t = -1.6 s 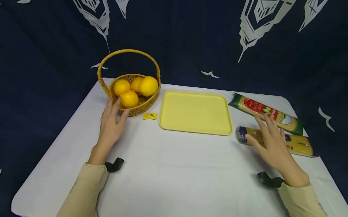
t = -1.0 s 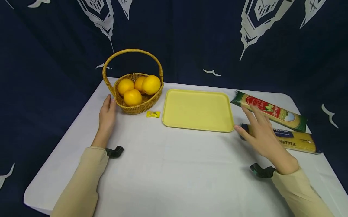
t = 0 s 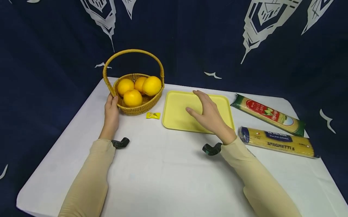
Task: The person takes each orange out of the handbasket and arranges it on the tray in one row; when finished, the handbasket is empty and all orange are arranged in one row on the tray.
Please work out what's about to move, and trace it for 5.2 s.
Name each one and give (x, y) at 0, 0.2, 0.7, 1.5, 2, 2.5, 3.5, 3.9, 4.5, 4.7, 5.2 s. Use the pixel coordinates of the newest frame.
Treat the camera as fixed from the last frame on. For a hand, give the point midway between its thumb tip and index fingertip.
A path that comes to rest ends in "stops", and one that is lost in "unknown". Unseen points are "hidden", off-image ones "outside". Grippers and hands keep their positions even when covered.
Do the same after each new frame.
orange: (152, 86) (152, 86) (152, 86) (149, 85) (169, 86) (173, 93) stops
orange: (133, 98) (133, 98) (133, 98) (133, 98) (133, 98) (133, 98) (133, 98) (133, 98) (131, 98) (133, 95) (148, 86)
right hand: (194, 100) (181, 95) (157, 87) (153, 85) (171, 86) (176, 92) (163, 87) (141, 91) (136, 96) (136, 93) (151, 86)

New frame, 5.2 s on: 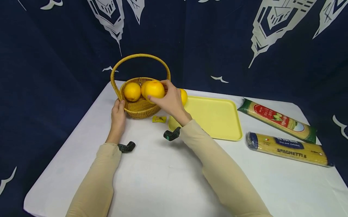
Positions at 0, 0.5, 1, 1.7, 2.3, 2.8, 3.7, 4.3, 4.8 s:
orange: (155, 90) (186, 88) (196, 99) stops
right hand: (158, 90) (191, 84) (202, 96) (205, 93) (191, 84) (169, 88) (151, 87) (150, 91) (152, 92)

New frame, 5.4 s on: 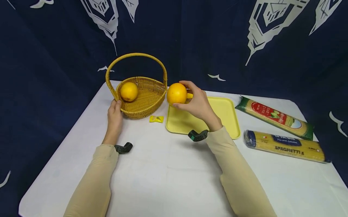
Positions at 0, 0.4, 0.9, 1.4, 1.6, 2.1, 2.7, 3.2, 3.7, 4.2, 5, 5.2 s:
orange: (177, 95) (200, 94) (210, 99) stops
right hand: (180, 94) (203, 93) (214, 97) (214, 97) (215, 94) (212, 86) (189, 89) (161, 88) (143, 86) (137, 84) (135, 89) (138, 87)

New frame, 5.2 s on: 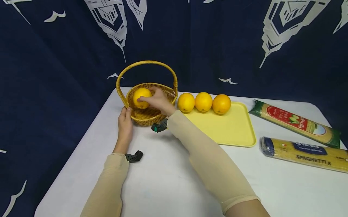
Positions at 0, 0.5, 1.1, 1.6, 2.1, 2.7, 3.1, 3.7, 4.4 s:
orange: (142, 98) (156, 95) (203, 96) (234, 101) (244, 104) (241, 108) (241, 107) (242, 107) (244, 107)
right hand: (147, 94) (161, 92) (208, 92) (239, 96) (250, 100) (247, 105) (247, 105) (249, 106) (271, 126)

